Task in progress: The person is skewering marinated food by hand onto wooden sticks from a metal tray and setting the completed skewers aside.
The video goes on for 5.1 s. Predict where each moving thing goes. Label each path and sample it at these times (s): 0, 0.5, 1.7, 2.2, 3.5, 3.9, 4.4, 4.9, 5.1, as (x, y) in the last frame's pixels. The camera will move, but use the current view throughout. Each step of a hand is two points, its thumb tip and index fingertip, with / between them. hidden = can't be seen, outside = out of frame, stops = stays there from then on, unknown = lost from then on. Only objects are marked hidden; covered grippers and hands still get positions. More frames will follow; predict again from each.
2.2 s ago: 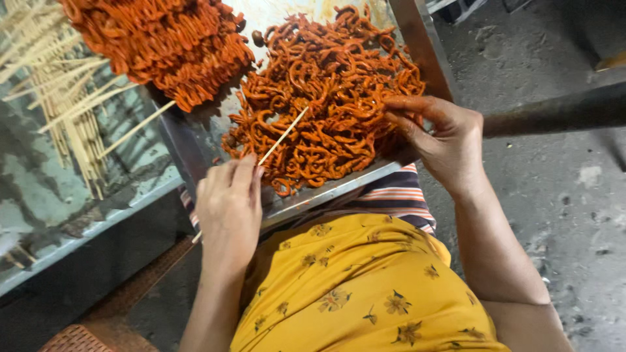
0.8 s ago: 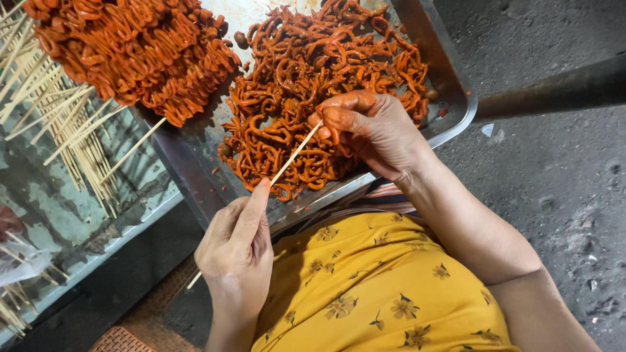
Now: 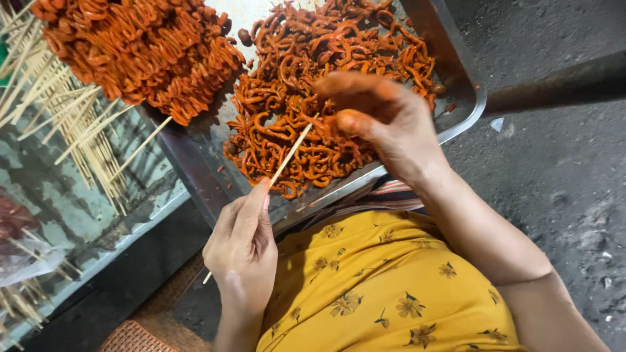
orange marinated intestine strand: (328, 129) (326, 112) (327, 132) (324, 137) (327, 132) (325, 133) (323, 136) (316, 134) (308, 134)
left hand: (263, 201)/(262, 181) (265, 204)/(263, 185) (258, 208)/(260, 184) (256, 212)/(259, 187) (265, 206)/(264, 189) (262, 215)/(264, 191) (267, 205)/(265, 190) (271, 201)/(268, 186) (266, 199)/(262, 184)
right hand: (349, 120)/(343, 90) (354, 101)/(331, 101) (345, 120)/(332, 114) (331, 135)/(326, 133) (348, 117)/(338, 112) (345, 128)/(340, 118) (338, 133)/(330, 123) (348, 134)/(343, 106) (360, 117)/(346, 148)

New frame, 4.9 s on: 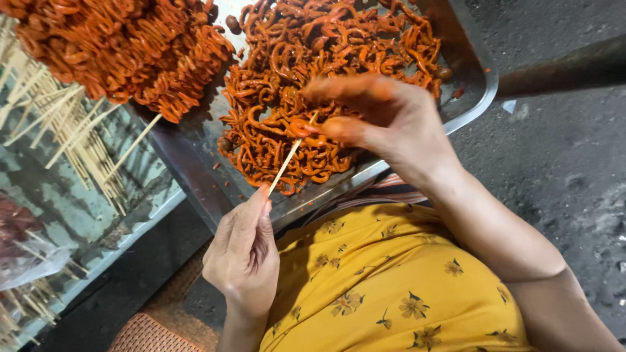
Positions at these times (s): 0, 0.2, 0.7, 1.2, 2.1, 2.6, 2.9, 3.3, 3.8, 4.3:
wooden skewer: (266, 198) (261, 197) (265, 200) (262, 200) (253, 205) (257, 210) (255, 208) (256, 207) (257, 208) (262, 206)
right hand: (342, 130)/(335, 99) (355, 110)/(342, 143) (338, 101)/(327, 96) (339, 104)/(330, 105) (335, 125)/(330, 115) (334, 106)/(323, 93) (337, 111)/(333, 98) (324, 116)/(322, 103) (326, 121)/(325, 109) (328, 124)/(321, 115)

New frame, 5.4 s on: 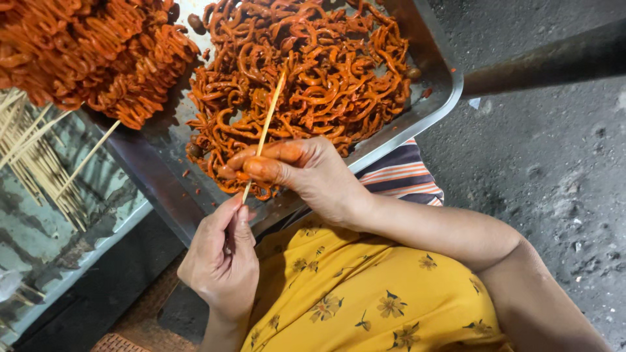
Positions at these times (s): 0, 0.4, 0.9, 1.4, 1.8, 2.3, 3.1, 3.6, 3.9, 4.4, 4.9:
wooden skewer: (257, 158) (204, 148) (208, 141) (211, 141) (209, 136) (213, 144) (238, 175) (239, 163) (244, 166) (242, 171) (242, 174)
orange marinated intestine strand: (249, 173) (206, 167) (209, 164) (211, 162) (210, 165) (213, 166) (242, 169) (241, 162) (249, 162) (247, 165) (247, 167)
orange marinated intestine strand: hidden hidden hidden hidden (290, 138) (300, 137) (316, 124) (312, 122) (319, 116) (318, 125) (317, 99)
left hand: (242, 207)/(235, 196) (204, 203)/(199, 193) (205, 204)/(198, 193) (206, 205)/(199, 192) (204, 206)/(197, 195) (207, 207)/(203, 196) (232, 208)/(228, 198) (231, 202)/(228, 190) (236, 200)/(234, 190) (236, 202)/(231, 191) (231, 203)/(224, 192)
right hand: (256, 169)/(238, 164) (368, 88)/(364, 71) (347, 108)/(338, 96) (281, 142)/(279, 124) (309, 137)/(308, 119) (336, 129)/(321, 95) (313, 130)/(309, 108) (310, 124)/(305, 108) (317, 129)/(307, 71) (324, 106)/(315, 108) (324, 95)/(314, 101)

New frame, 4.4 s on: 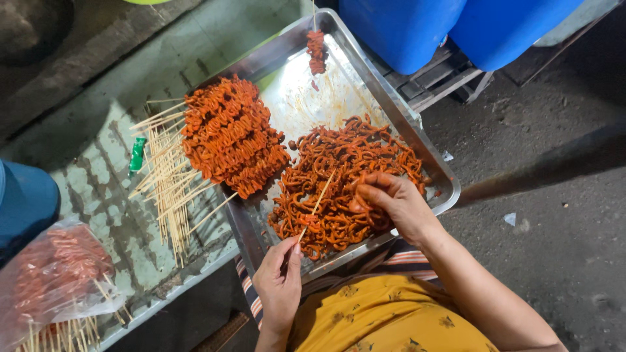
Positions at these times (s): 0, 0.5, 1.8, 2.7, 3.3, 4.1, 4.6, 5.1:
wooden skewer: (305, 227) (306, 226) (306, 230) (304, 241) (295, 224) (306, 225) (298, 237) (297, 237)
orange marinated intestine strand: (360, 198) (361, 183) (357, 186) (353, 194) (353, 180) (350, 177) (349, 190) (344, 184)
left hand: (298, 248)/(296, 240) (296, 245)/(293, 236) (290, 251)/(289, 240) (293, 257)/(292, 245) (279, 249)/(274, 240) (291, 247)/(287, 235) (283, 255)/(282, 242) (284, 253)/(281, 242)
right hand: (364, 186)/(358, 188) (365, 180)/(358, 184) (364, 175)/(355, 174) (353, 189)/(348, 190) (365, 183)/(365, 176) (364, 172)/(362, 163) (361, 190)/(359, 182) (359, 177)/(350, 171)

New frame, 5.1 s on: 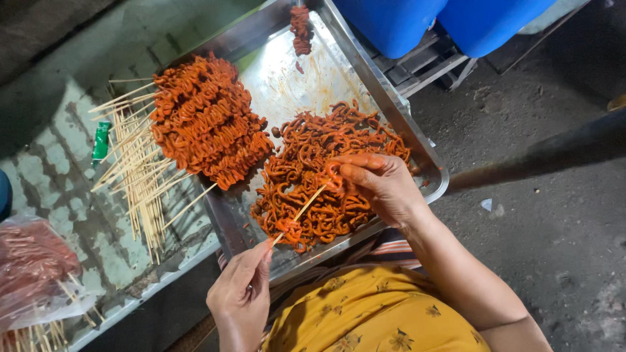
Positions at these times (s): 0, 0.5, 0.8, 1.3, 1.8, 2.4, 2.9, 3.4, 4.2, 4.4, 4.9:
orange marinated intestine strand: (334, 178) (335, 179) (332, 180) (336, 182) (334, 181) (332, 175) (326, 175) (327, 180) (325, 185) (323, 187) (324, 190)
left hand: (266, 254)/(264, 241) (268, 256)/(267, 244) (270, 253)/(268, 242) (277, 254)/(274, 245) (279, 256)/(276, 245) (275, 255)/(272, 246) (272, 254)/(268, 246) (269, 260)/(266, 248) (274, 260)/(272, 248) (278, 259)/(276, 247) (271, 260)/(270, 250)
right hand: (349, 170)/(340, 163) (345, 179)/(341, 172) (345, 183)/(340, 174) (347, 177)/(344, 172) (350, 182)/(346, 167) (349, 160)/(338, 154) (350, 171)/(345, 162) (344, 183)/(339, 172) (337, 186)/(333, 177) (333, 191)/(330, 183) (344, 174)/(335, 151)

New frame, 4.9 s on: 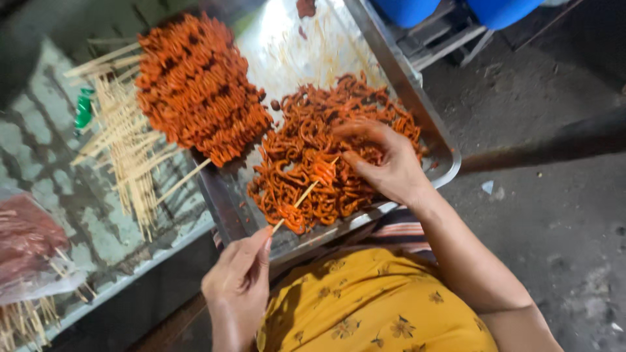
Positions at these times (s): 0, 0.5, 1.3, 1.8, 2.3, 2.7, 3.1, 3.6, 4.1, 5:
wooden skewer: (288, 214) (279, 218) (280, 214) (281, 211) (285, 199) (287, 205) (286, 208) (284, 205) (285, 206) (292, 217)
orange marinated intestine strand: (324, 169) (327, 168) (321, 169) (323, 165) (316, 160) (323, 157) (322, 154) (320, 155) (322, 158) (336, 172)
left hand: (267, 242)/(266, 232) (260, 243)/(259, 230) (260, 241)/(257, 228) (257, 235)/(260, 222) (262, 231)/(258, 221) (265, 233)/(262, 223) (270, 232)/(266, 220) (266, 232)/(262, 221) (262, 237)/(261, 220) (268, 242)/(267, 228)
right hand: (345, 152)/(337, 127) (347, 152)/(337, 146) (345, 156)/(342, 149) (340, 159)/(339, 151) (358, 144)/(361, 154) (354, 139)/(341, 139) (353, 145)/(345, 139) (347, 150)/(343, 140) (346, 154)/(343, 145) (345, 156)/(318, 149)

